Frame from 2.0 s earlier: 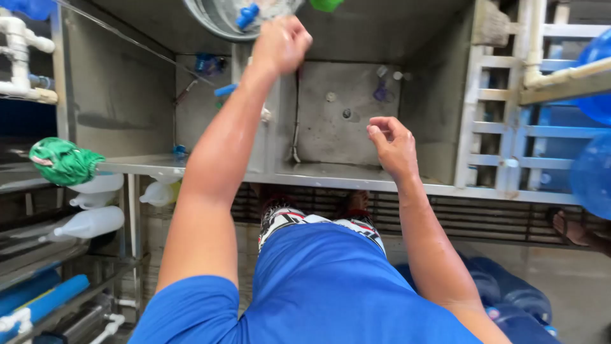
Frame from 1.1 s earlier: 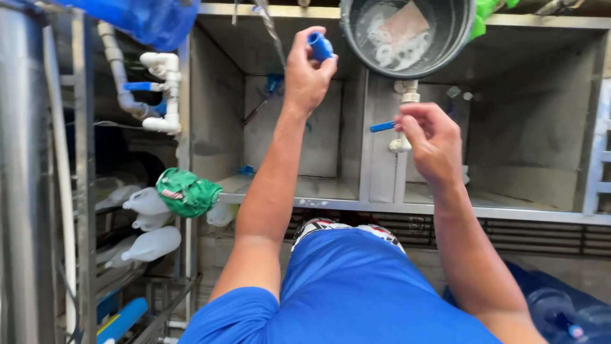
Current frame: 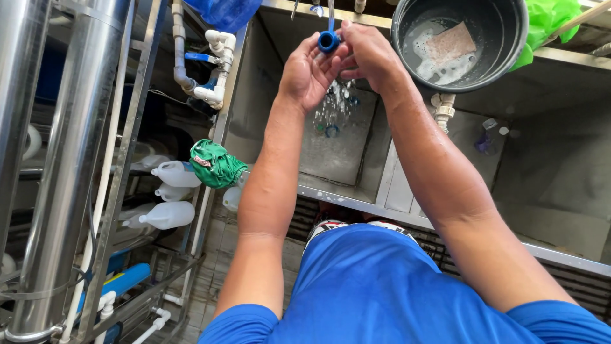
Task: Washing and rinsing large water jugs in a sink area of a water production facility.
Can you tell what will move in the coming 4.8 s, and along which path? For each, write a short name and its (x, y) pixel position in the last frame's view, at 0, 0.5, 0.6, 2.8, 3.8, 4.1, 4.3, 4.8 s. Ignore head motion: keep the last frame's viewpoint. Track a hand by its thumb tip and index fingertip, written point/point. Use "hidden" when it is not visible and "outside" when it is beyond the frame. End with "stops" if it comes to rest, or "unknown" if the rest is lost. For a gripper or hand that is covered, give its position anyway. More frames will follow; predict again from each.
small blue nozzle fitting: (328, 41) (347, 52) (352, 37) hidden hidden hidden hidden hidden
left hand: (314, 33)/(337, 33) (347, 71)/(323, 31) (342, 68)/(311, 23) (314, 68)/(298, 42) (364, 297)/(360, 294) (385, 327)/(382, 328) outside outside
right hand: (346, 21)/(332, 39) (335, 49)/(337, 62) (335, 38)/(347, 36) (369, 1)/(329, 24) (315, 261)/(308, 249) (325, 306)/(319, 294) (331, 324)/(324, 313) outside

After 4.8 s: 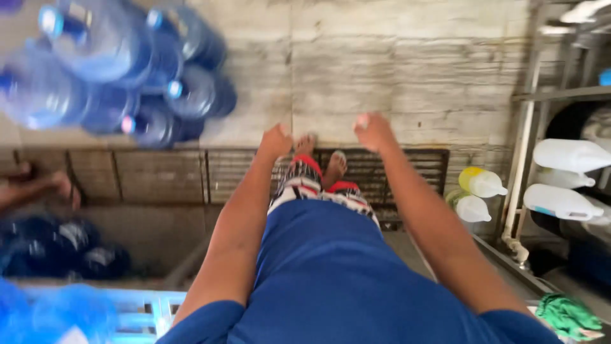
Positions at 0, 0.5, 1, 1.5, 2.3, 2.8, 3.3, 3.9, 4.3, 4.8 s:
blue water jug with teal cap: (52, 91) (52, 91) (52, 91) (23, 69) (340, 51) (432, 75) (448, 75) stops
blue water jug with blue-white cap: (110, 43) (110, 43) (110, 43) (91, 18) (424, 95) (459, 129) (460, 131) (461, 123) stops
blue water jug with pink cap: (160, 124) (160, 124) (160, 124) (160, 124) (160, 124) (160, 124) (160, 124) (160, 124) (160, 124) (176, 110)
blue water jug with blue-white cap: (200, 93) (200, 93) (200, 93) (200, 93) (200, 93) (200, 93) (200, 93) (200, 93) (200, 93) (232, 79)
left hand: (287, 138)/(280, 131) (180, 94)/(166, 84) (6, 70)/outside outside (338, 52)/(349, 29) (447, 81)/(459, 63) (443, 95)/(459, 69) (253, 86)/(235, 73) (158, 102)/(130, 94) (176, 102)/(162, 99)
right hand: (353, 127)/(360, 121) (226, 87)/(229, 71) (65, 45)/(27, 1) (64, 14)/outside (426, 101)/(446, 87) (466, 130)/(483, 123) (458, 128)/(487, 123) (271, 76)/(272, 55) (192, 83)/(175, 61) (232, 78)/(230, 63)

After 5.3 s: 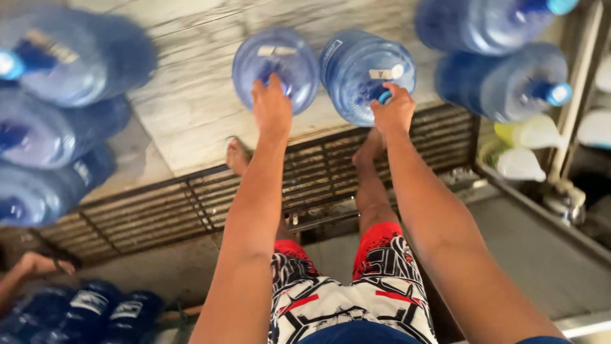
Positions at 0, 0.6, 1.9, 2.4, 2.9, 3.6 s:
blue water jug with pink cap: (276, 72) (394, 40) outside stops
blue water jug with blue-white cap: (368, 76) (428, 97) hidden (455, 84) stops
blue water jug with blue cap: (55, 129) (55, 129) hidden (88, 114) (287, 43) (307, 35)
blue water jug with blue-white cap: (78, 55) (78, 55) hidden (146, 75) (361, 91) (379, 107)
left hand: (283, 99)/(274, 80) (420, 43)/(434, 19) unknown
right hand: (373, 102)/(384, 85) (442, 110)/(461, 96) unknown

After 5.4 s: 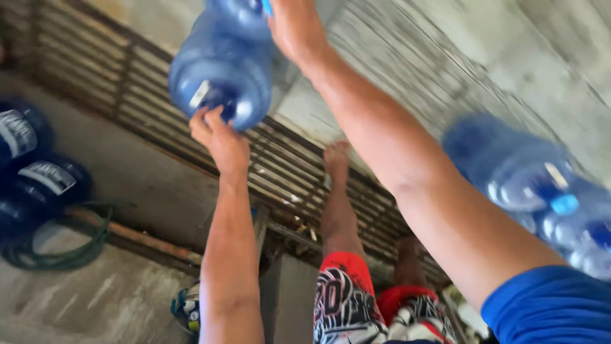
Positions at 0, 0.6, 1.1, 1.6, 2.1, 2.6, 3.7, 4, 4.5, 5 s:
blue water jug with blue-white cap: (221, 78) (507, 215) outside outside outside outside outside outside outside hidden
blue water jug with blue cap: hidden outside outside outside (605, 319) outside outside outside outside hidden
left hand: (233, 129)/(225, 110) (555, 328)/(604, 326) outside outside outside outside outside outside outside outside

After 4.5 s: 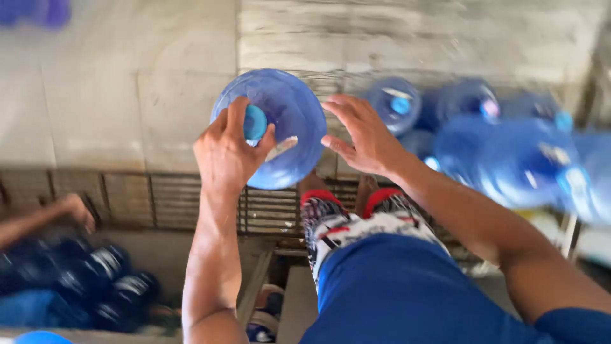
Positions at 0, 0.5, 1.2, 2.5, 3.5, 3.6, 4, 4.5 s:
blue water jug with blue cap and tape label: (269, 128) (557, 343) outside outside (465, 340) stops
left hand: (274, 127)/(248, 102) outside outside outside outside outside outside (546, 254)/(548, 243)
right hand: (328, 141)/(328, 108) outside outside outside outside outside outside outside

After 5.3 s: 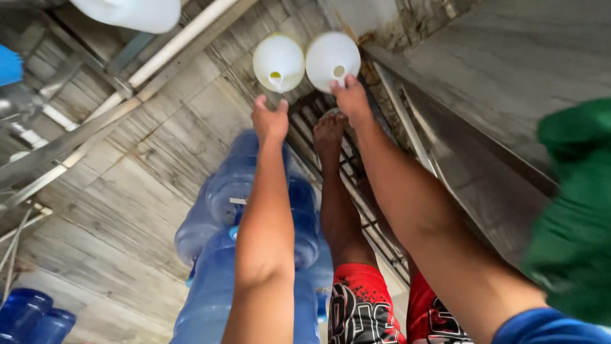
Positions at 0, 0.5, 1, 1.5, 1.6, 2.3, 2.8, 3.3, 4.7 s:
white gallon bottle with green label: (332, 61) hidden hidden hidden hidden outside outside outside outside
left hand: (286, 104)/(263, 98) (335, 207)/(337, 199) unknown
right hand: (327, 87)/(330, 80) outside unknown

